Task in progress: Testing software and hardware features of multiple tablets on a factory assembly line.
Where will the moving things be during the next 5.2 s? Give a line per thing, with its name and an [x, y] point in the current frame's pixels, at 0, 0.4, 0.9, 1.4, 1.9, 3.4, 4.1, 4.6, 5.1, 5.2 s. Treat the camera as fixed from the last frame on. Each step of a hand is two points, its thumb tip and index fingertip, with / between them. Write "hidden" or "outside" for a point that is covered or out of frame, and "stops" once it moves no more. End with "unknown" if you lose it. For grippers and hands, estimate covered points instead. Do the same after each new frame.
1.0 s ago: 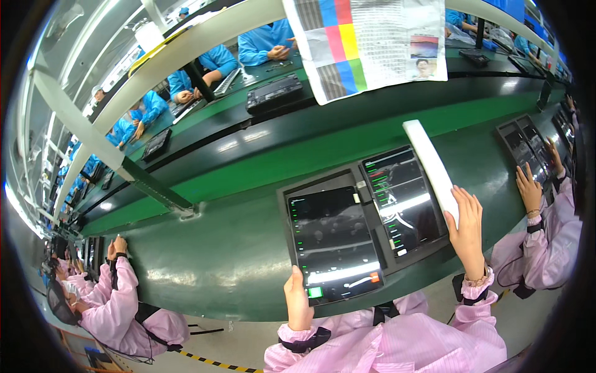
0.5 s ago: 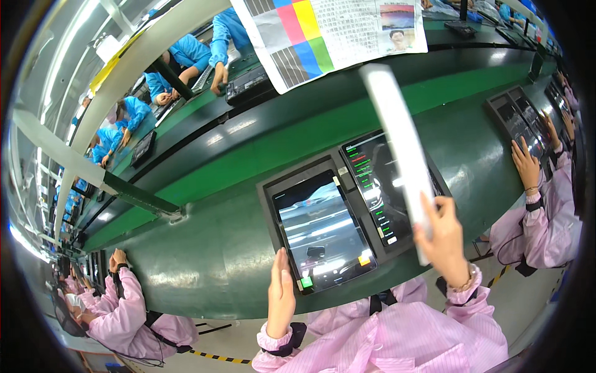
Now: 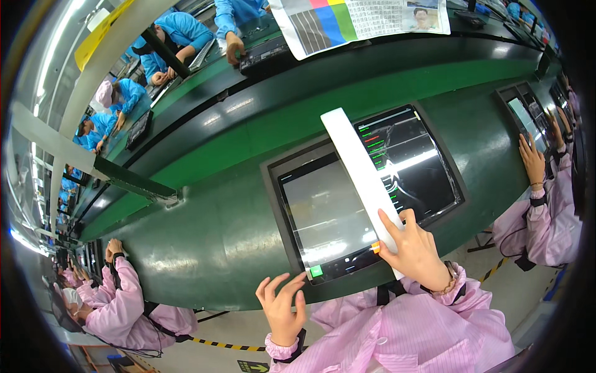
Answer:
white foam strip: [365, 185] [365, 185] [473, 117] [461, 142] [459, 141] [461, 130] [461, 130] [459, 139] [334, 184] [336, 183]
black tray holding two tablets: [366, 189] [366, 189] [366, 189] [366, 189] [366, 189] [316, 144] [238, 120] stops
left hand: [298, 294]/[299, 288] [313, 293]/[310, 285] [295, 283]/[292, 274] [309, 281]/[306, 273] [310, 280]/[305, 273] [268, 225]/[236, 200] [210, 310]/[206, 306] unknown
right hand: [385, 248]/[384, 215] [386, 247]/[385, 215] [478, 173]/[484, 148] [479, 180]/[481, 165] [467, 187]/[469, 167] [400, 176]/[403, 126] [421, 153]/[426, 127] [461, 173]/[468, 144] [354, 218]/[342, 195] [348, 218]/[338, 194]

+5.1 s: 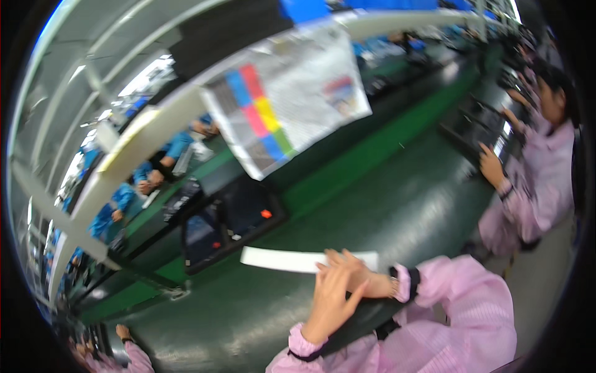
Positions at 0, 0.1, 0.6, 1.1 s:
left hand: [367, 290]/[360, 271] [385, 294]/[375, 268] [391, 313]/[383, 286] [383, 307]/[381, 288]

